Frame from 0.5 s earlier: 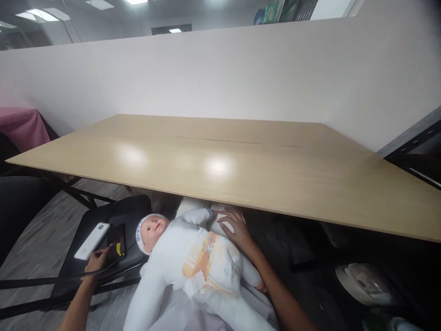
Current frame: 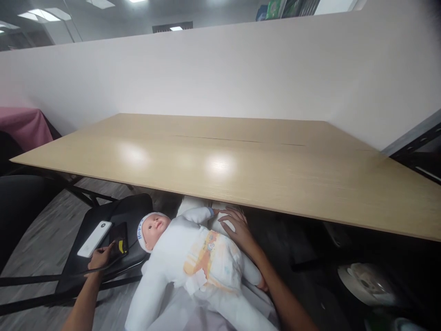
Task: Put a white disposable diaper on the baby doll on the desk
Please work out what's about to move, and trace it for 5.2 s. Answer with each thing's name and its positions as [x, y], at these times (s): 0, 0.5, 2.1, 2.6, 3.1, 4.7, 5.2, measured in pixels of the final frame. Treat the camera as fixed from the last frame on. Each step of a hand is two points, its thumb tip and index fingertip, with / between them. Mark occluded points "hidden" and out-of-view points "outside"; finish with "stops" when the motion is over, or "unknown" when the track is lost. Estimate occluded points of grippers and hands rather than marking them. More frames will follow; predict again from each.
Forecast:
right hand: [222, 222]/[219, 222] [223, 222]/[219, 222] [223, 222]/[220, 222] [224, 222]/[220, 222] [227, 230]/[219, 229] [233, 230]/[224, 234] [221, 229]/[217, 231]

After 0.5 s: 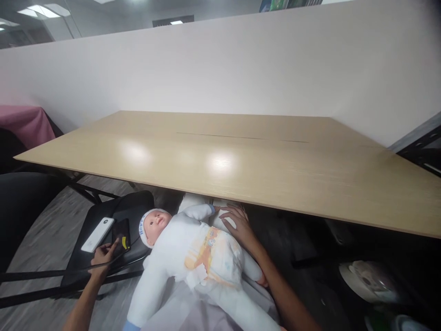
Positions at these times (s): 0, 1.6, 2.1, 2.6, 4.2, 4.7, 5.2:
right hand: [224, 219]/[220, 219] [224, 219]/[220, 219] [225, 219]/[221, 219] [228, 226]/[220, 225] [233, 226]/[225, 230] [222, 225]/[218, 227] [216, 227]/[218, 230]

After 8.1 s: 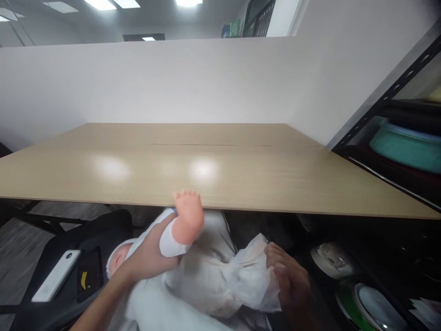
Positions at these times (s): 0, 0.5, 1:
white diaper with orange print: [231, 279] [237, 277] [242, 275]

